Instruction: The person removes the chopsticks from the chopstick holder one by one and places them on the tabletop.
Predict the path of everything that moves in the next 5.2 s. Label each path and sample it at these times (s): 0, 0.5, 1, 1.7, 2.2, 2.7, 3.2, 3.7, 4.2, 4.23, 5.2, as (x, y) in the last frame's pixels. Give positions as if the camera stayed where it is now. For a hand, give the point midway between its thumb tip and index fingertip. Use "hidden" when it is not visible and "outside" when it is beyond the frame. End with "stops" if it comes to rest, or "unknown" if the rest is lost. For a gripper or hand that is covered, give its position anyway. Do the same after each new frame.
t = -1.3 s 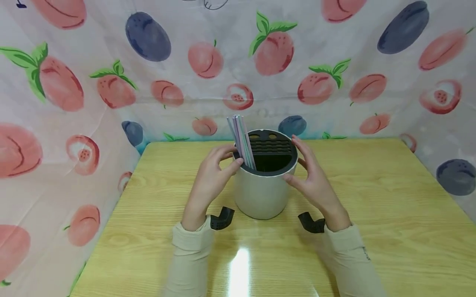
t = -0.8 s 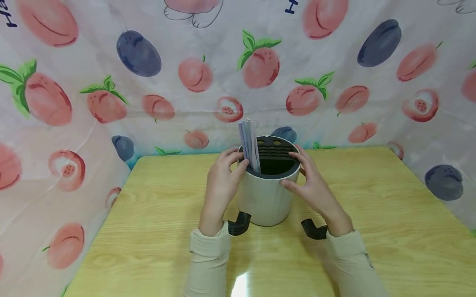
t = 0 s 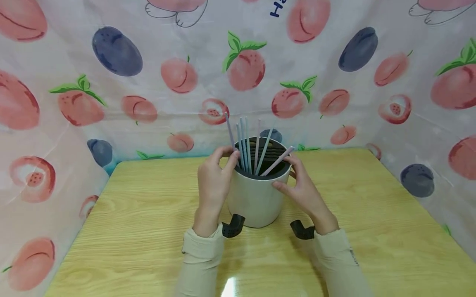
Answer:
purple chopstick: (233, 144) (249, 144) (184, 132) (183, 152) (199, 180) (211, 194) (215, 197) (215, 190) stops
left hand: (239, 152) (245, 153) (197, 137) (212, 151) (212, 168) (214, 182) (219, 191) (217, 176) (226, 160) (227, 159) (244, 152)

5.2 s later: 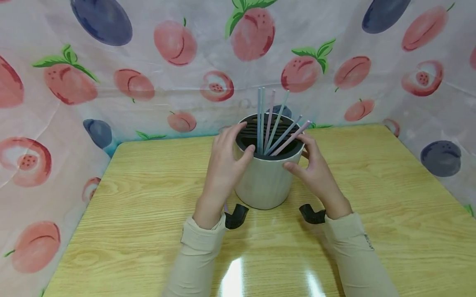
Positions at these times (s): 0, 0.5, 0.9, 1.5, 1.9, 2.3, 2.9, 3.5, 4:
blue chopstick: hidden hidden (275, 136) (263, 138) (257, 134) (228, 130) (186, 126) (163, 122) (161, 125)
left hand: (250, 134) (267, 138) (270, 145) (267, 142) (263, 139) (238, 133) (192, 125) (166, 117) (160, 118)

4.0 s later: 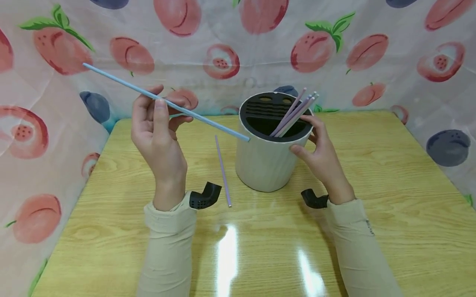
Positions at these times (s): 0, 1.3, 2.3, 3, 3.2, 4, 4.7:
blue chopstick: (167, 102) (200, 124) (208, 151) (213, 167) (215, 171) stops
left hand: (166, 94) (199, 111) (205, 126) (212, 144) (215, 149) (219, 159) (221, 156)

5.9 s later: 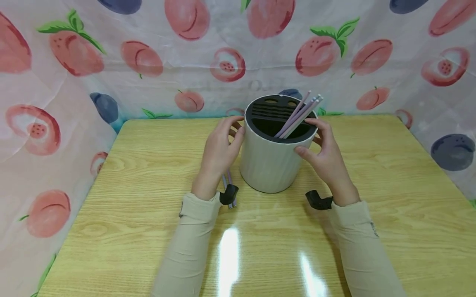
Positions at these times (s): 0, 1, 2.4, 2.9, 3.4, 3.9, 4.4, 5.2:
pink chopstick: hidden hidden (283, 121) (274, 108) (276, 106) (262, 108) (233, 101) (179, 92)
left hand: (245, 123) (280, 131) (280, 133) (277, 115) (282, 107) (269, 111) (249, 96) (212, 89)

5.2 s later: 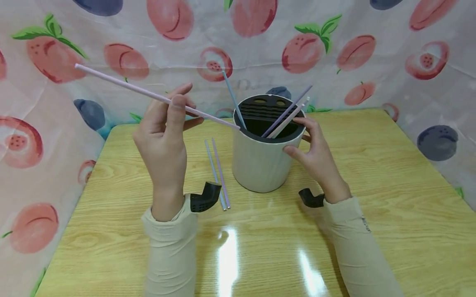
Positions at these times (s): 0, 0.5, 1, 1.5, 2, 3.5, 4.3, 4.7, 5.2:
pink chopstick: hidden hidden (179, 131) (182, 147) (194, 166) (202, 178) (199, 182) stops
left hand: (193, 93) (206, 121) (205, 126) (197, 133) (198, 141) (209, 159) (210, 145) (212, 134) (225, 130)

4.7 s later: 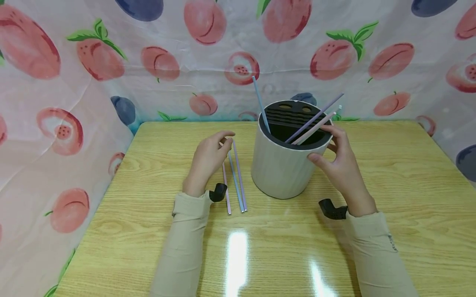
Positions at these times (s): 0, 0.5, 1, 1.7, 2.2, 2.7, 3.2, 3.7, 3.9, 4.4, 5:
pink chopstick: hidden hidden hidden hidden (309, 129) (296, 127) (292, 129) (285, 121) (286, 120) (270, 109) (223, 91)
left hand: (236, 136) (250, 133) (262, 131) (286, 141) (297, 146) (292, 141) (291, 140) (289, 132) (290, 129) (281, 117) (240, 104)

